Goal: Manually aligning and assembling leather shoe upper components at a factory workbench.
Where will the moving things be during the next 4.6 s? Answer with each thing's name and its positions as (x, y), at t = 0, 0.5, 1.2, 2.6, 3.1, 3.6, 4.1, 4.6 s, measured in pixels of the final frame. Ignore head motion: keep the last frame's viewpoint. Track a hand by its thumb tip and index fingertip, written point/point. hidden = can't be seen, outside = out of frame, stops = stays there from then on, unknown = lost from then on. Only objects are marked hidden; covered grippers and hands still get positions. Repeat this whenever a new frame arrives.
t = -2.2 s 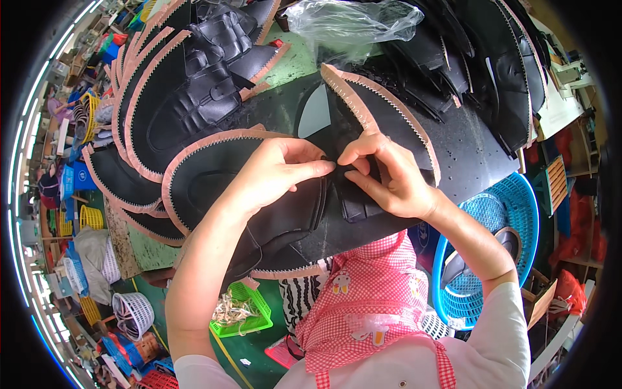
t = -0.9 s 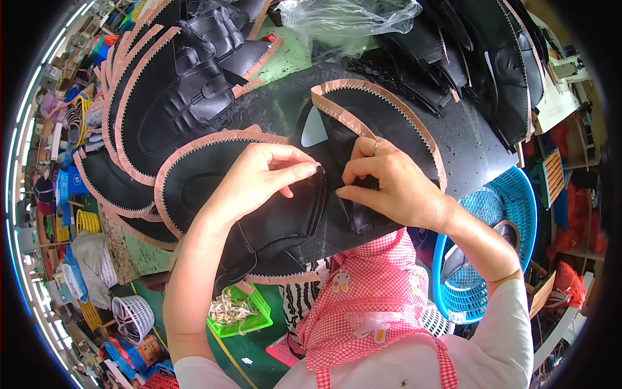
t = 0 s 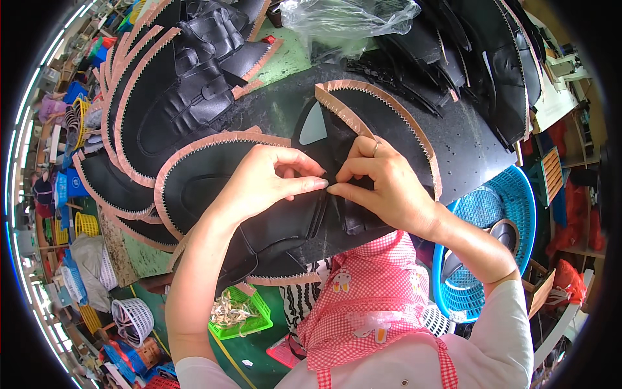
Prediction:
black leather shoe vamp with pink trim: (379, 141) (380, 144) (375, 150) (446, 189) (505, 258) (518, 257) stops
black leather side panel with zipper: (277, 231) (279, 235) (281, 232) (298, 260) (460, 241) (462, 249) stops
black leather shoe vamp with pink trim: (202, 182) (202, 182) (202, 182) (202, 182) (202, 182) (235, 208) (280, 201) (297, 153)
stack of black leather side panels: (426, 41) (426, 41) (426, 41) (426, 41) (426, 41) (426, 41) (426, 41) (427, 18)
left hand: (323, 185)/(318, 176) (326, 176)/(324, 176) (327, 166)/(326, 164) (325, 178)/(322, 142) (404, 182)/(418, 170) (230, 154)/(235, 139) (279, 149)/(289, 135) (315, 229)/(335, 180)
right hand: (337, 193)/(344, 183) (342, 193)/(347, 180) (342, 195)/(344, 184) (429, 172)/(439, 135) (519, 266)/(523, 258) (424, 183)/(416, 173) (346, 160)/(351, 146) (436, 25)/(453, 19)

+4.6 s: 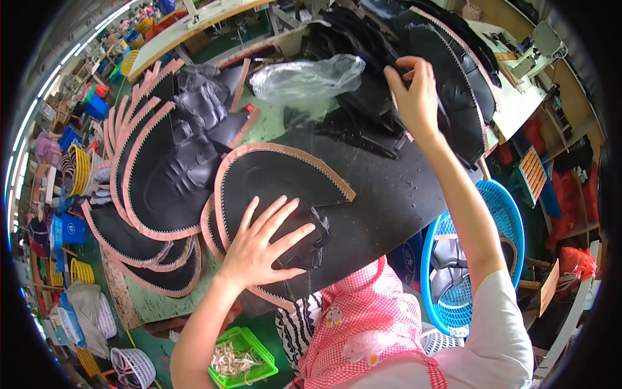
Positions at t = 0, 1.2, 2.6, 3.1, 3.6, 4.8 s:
black leather shoe vamp with pink trim: (277, 209) (282, 185) stops
stack of black leather side panels: (379, 68) (165, 175) (192, 188) stops
black leather side panel with zipper: hidden (163, 170) (279, 264) (282, 265) (284, 265) (279, 270)
small black zipper slider: hidden hidden (329, 126) (332, 156) (310, 190) (304, 200)
left hand: (301, 271)/(312, 228) (225, 176)/(225, 163) (302, 220)/(303, 193) (307, 201)/(303, 196) (309, 204)/(303, 201) (300, 207)/(293, 204)
right hand: (384, 75)/(399, 64) (243, 156)/(203, 146) (335, 136)/(334, 128) (337, 154)/(332, 148) (319, 183)/(310, 184) (311, 198)/(319, 200)

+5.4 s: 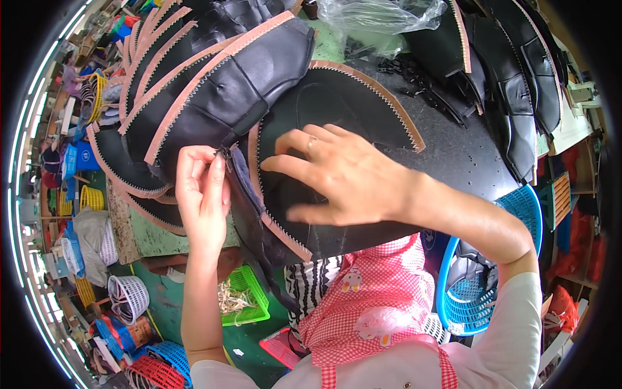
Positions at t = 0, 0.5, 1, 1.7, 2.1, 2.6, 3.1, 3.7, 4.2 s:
black leather shoe vamp with pink trim: (330, 151) (332, 144) (337, 143) (363, 139) (356, 141) (365, 138) (375, 144) (375, 147) (369, 151)
black leather side panel with zipper: (251, 224) (262, 232) (265, 229) (291, 242) (283, 248) (286, 244) (286, 247) (278, 241) (281, 242)
small black zipper slider: (221, 152) (249, 161) (245, 164) hidden hidden hidden (335, 178) (318, 176) (329, 184)
left hand: (221, 158)/(216, 160) (246, 166)/(241, 166) (238, 169)/(237, 166) (329, 174)/(319, 164) (329, 173)/(319, 164) (332, 174)/(329, 162) (328, 184)/(326, 174) (312, 180)/(316, 170) (318, 191)/(322, 177)
right hand: (303, 197)/(271, 157) (314, 179)/(306, 165) (290, 156)/(272, 147) (353, 120)/(327, 133) (314, 145)/(282, 114) (346, 153)/(330, 162) (346, 188)/(342, 169) (344, 192)/(345, 176) (338, 196)/(343, 183)

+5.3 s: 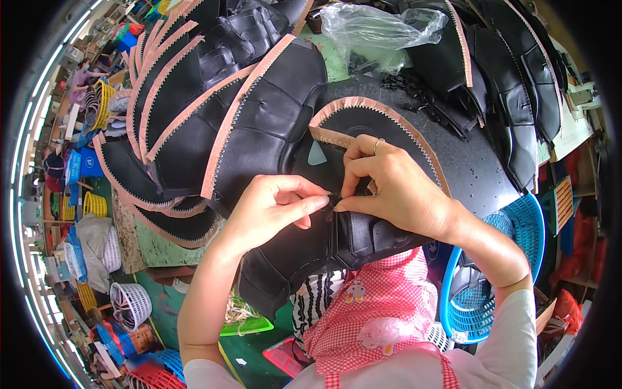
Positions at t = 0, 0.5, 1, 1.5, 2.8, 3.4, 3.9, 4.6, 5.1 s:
black leather shoe vamp with pink trim: (377, 167) (379, 168) (381, 170) (380, 173) (370, 182) (375, 178) (377, 178) (380, 181) (376, 175)
black leather side panel with zipper: (287, 253) (287, 254) (290, 255) (294, 257) (295, 261) (294, 266) (292, 265) (294, 268) (297, 273)
left hand: (324, 204)/(324, 197) (327, 203)/(326, 203) (332, 197)/(331, 197) (338, 198)/(336, 199) (311, 195)/(309, 199) (311, 196)/(305, 189) (319, 192)/(312, 192) (327, 186)/(330, 196) (345, 233)/(339, 202)
right hand: (345, 209)/(351, 196) (343, 212)/(351, 198) (349, 208)/(347, 193) (355, 225)/(356, 214) (411, 188)/(423, 146) (351, 262)/(342, 249) (354, 259)/(341, 253) (357, 262)/(348, 258) (354, 207)/(359, 198)

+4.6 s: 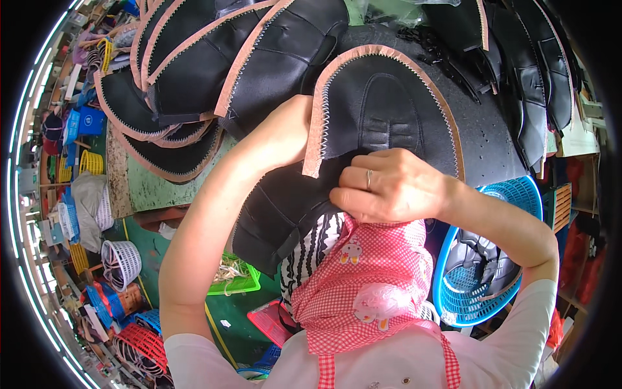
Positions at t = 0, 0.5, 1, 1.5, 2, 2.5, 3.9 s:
black leather shoe vamp with pink trim: (387, 122) (383, 112) (394, 114) (405, 115) (406, 118) stops
black leather side panel with zipper: (287, 209) (290, 213) (299, 203) (301, 197) (300, 202) stops
left hand: (330, 123)/(332, 134) (346, 171)/(341, 139) (344, 132)/(344, 132) (339, 135)/(345, 132) (344, 131)/(341, 132) (345, 129)/(341, 133) (345, 153)/(337, 153)
right hand: (356, 208)/(347, 200) (358, 144)/(364, 133) (393, 136)/(382, 120) (375, 171)/(371, 141) (366, 173)/(367, 149) (363, 156)/(369, 144) (366, 152)/(373, 140)

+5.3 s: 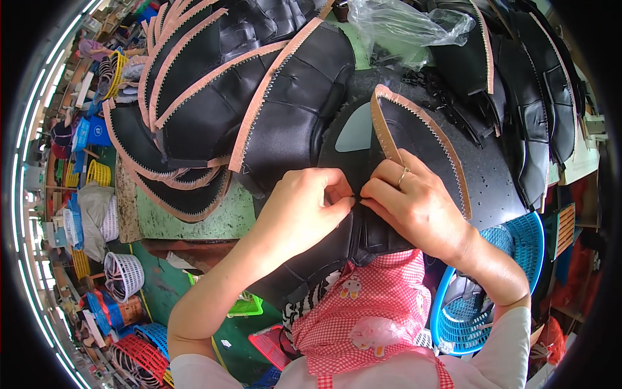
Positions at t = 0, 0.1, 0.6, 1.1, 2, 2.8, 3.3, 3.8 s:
right hand: (377, 203)/(376, 193) (378, 201)/(375, 192) (372, 199)/(374, 187) (357, 192)/(367, 179) (361, 194)/(368, 183) (382, 212)/(385, 187) (377, 220)/(368, 195) (378, 208)/(375, 196)

